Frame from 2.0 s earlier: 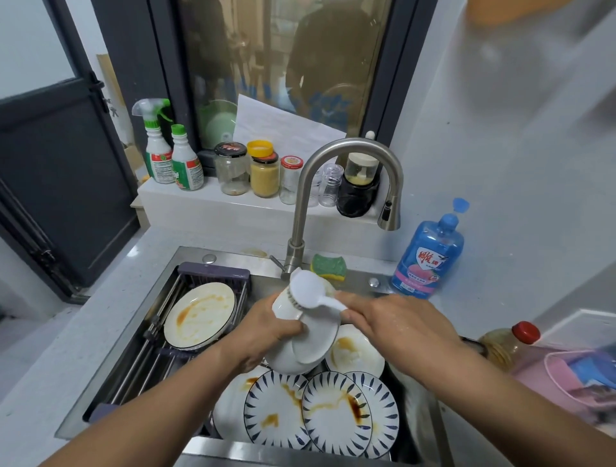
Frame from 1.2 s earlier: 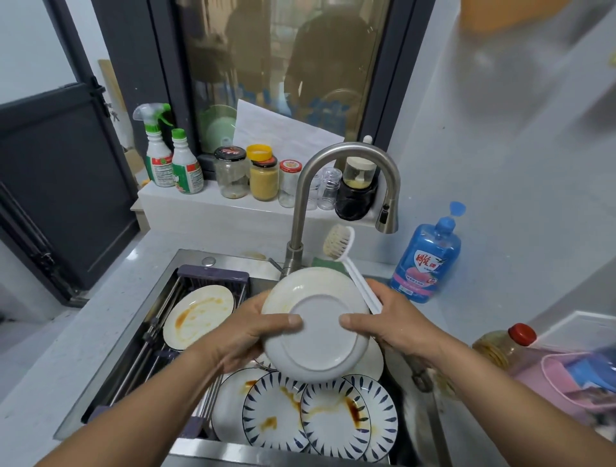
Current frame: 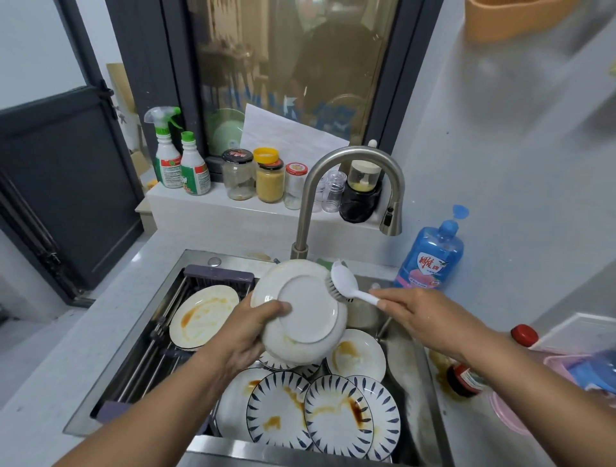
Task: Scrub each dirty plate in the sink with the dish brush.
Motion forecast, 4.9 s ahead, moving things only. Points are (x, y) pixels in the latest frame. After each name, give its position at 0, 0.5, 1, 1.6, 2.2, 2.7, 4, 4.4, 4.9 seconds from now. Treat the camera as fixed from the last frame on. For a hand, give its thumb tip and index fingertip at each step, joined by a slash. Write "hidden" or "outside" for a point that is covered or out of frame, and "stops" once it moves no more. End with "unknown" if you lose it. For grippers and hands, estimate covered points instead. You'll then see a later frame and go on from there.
white dish brush: (355, 291) (357, 302) (363, 287) (357, 287) (304, 302) (295, 280) (225, 286) (245, 293) (311, 310)
blue-patterned plate: (299, 311) (296, 299) (297, 293) (297, 303) (296, 307) (277, 308) (198, 315) stops
left hand: (292, 311)/(285, 290) (288, 294)/(292, 290) (285, 292)/(290, 288) (279, 287)/(292, 289) (275, 287)/(288, 284) (255, 290)/(269, 284) (220, 327)/(227, 305) (227, 328)/(230, 307) (300, 333)/(304, 325)
right hand: (378, 301)/(365, 292) (380, 313)/(366, 298) (385, 301)/(372, 284) (384, 301)/(369, 282) (328, 307)/(318, 296) (312, 285)/(303, 280) (244, 288)/(238, 280) (264, 297)/(257, 287) (330, 316)/(323, 311)

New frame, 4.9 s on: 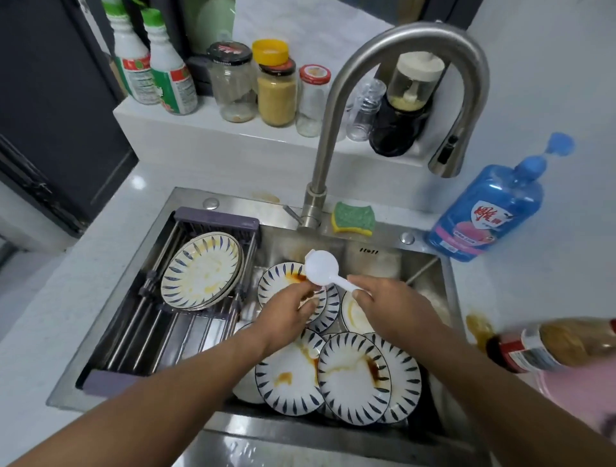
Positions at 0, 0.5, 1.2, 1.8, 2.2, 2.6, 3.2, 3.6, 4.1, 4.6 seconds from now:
white dish brush: (333, 276) (383, 305) (401, 328) (400, 322) (392, 329) (379, 329) (352, 319) (358, 303) (374, 294) (390, 305)
blue-patterned plate: (354, 378) (354, 378) (362, 378) (377, 377) (383, 378) (391, 379) (383, 377) (383, 377) (383, 377) hidden
blue-patterned plate: (287, 286) (287, 286) (287, 286) (287, 286) (287, 286) (287, 286) (293, 295) (309, 294) (378, 366) (382, 380)
left hand: (318, 299)/(322, 288) (331, 338)/(328, 337) (320, 364)/(325, 358) (336, 360)/(343, 356) unknown
right hand: (358, 286)/(347, 276) (409, 318)/(395, 302) (423, 341)/(411, 335) (421, 336)/(410, 329) (409, 345)/(401, 346) (394, 344)/(391, 344) (365, 343)/(370, 345) (371, 328)/(378, 333) (385, 318)/(401, 332) (400, 331)/(421, 350)

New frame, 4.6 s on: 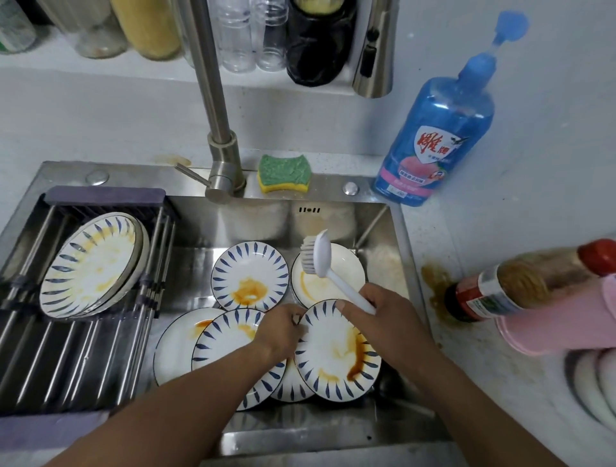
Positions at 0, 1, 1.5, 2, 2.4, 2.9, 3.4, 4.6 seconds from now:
white dish brush: (327, 270) (342, 269) (334, 256) (342, 251) (346, 275) (345, 290) (343, 283) (331, 257)
blue-patterned plate: (236, 354) (239, 359) (249, 332) (328, 341) (337, 344) (332, 346) (326, 336) (327, 269)
left hand: (300, 325)/(306, 316) (197, 346)/(197, 338) (202, 335)/(215, 322) (282, 334)/(299, 322) (293, 336)/(302, 329) (310, 348)/(302, 338) (303, 354)/(307, 327) (306, 288)/(306, 267)
right hand: (340, 298)/(367, 316) (350, 294)/(350, 293) (339, 279)/(341, 289) (344, 271)/(350, 279) (351, 301)/(359, 308) (347, 323)/(348, 325) (347, 317)/(347, 321) (337, 284)/(344, 282)

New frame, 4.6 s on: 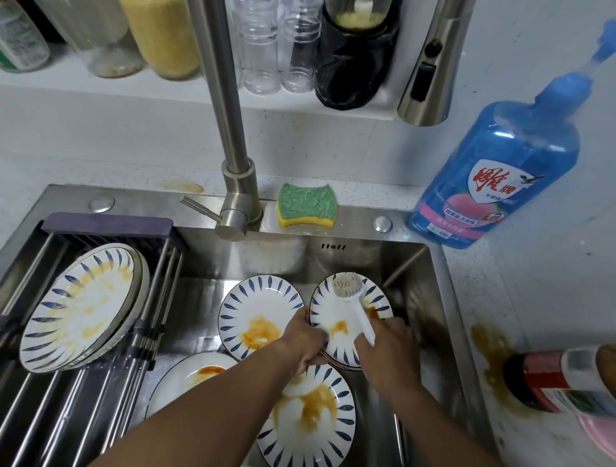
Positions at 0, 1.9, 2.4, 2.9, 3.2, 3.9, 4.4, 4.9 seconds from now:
white dish brush: (355, 300) (236, 341) (309, 386) (306, 392) (294, 389) (356, 286) (361, 292) (324, 289)
white dark-rimmed plate: (190, 382) (181, 421) (287, 437) (291, 436) (275, 440) (345, 336) (352, 325) (348, 320)
right hand: (363, 336)/(369, 331) (253, 383)/(240, 374) (334, 423)/(336, 431) (326, 428)/(334, 437) (312, 422)/(314, 433) (369, 319)/(368, 317) (376, 337)/(370, 325) (333, 326)/(327, 329)

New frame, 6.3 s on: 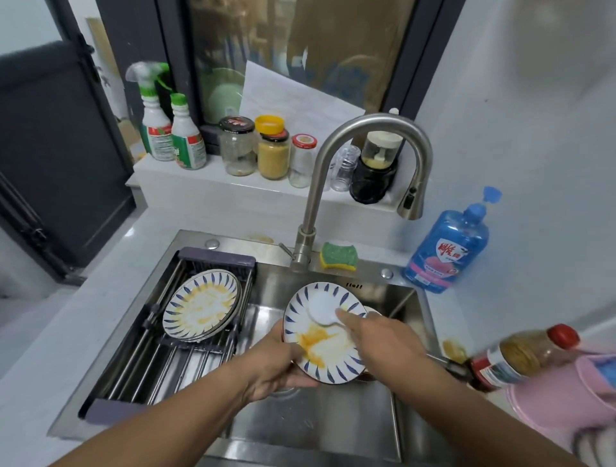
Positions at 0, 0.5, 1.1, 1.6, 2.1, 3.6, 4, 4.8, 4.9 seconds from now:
white dish brush: (334, 314) (337, 326) (349, 356) (338, 318) (332, 346) (338, 300) (326, 345) (380, 290) (385, 289)
blue-patterned plate: (326, 333) (343, 336) (330, 326) (348, 346) (338, 313) (343, 339) (332, 311) (327, 323) (330, 326)
left hand: (304, 364)/(310, 323) (313, 368)/(330, 325) (305, 370)/(312, 319) (314, 378)/(330, 331) (304, 302)/(319, 310) (312, 359)/(322, 325) (299, 301)/(309, 305) (301, 308)/(296, 299) (319, 340)/(304, 293)
right hand: (357, 337)/(334, 306) (356, 333)/(339, 317) (364, 360)/(348, 347) (361, 323)/(337, 304) (342, 354)/(330, 343) (375, 313)/(340, 288) (344, 353)/(327, 336) (367, 321)/(364, 322) (373, 321)/(370, 320)

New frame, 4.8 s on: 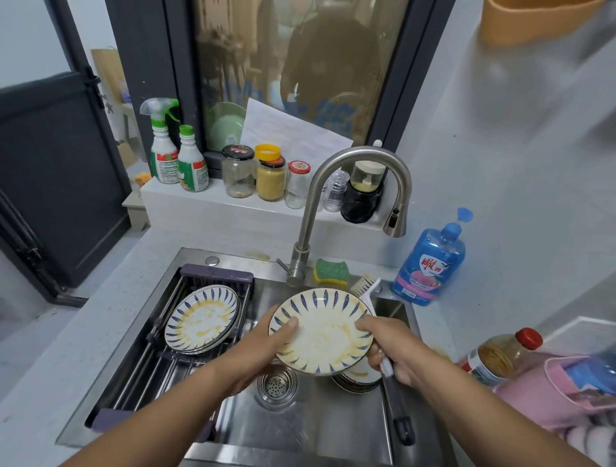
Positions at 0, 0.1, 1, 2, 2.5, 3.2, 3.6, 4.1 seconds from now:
white dish brush: (369, 300) (373, 299) (348, 307) (359, 308) (342, 278) (366, 301) (367, 280) (356, 313)
blue-patterned plate: (321, 331) (325, 333) (311, 346) (293, 310) (319, 340) (295, 305) (297, 293) (296, 303)
left hand: (298, 317)/(293, 310) (315, 343)/(301, 303) (316, 358)/(314, 326) (291, 322)/(290, 294) (308, 346)/(315, 310) (291, 312)/(287, 284) (292, 290)/(292, 281) (281, 295)/(297, 293)
right hand: (358, 329)/(355, 330) (363, 329)/(360, 328) (355, 311)/(345, 300) (370, 312)/(359, 316) (339, 328)/(334, 289) (376, 305)/(365, 299) (382, 288)/(370, 276) (369, 321)/(356, 299)

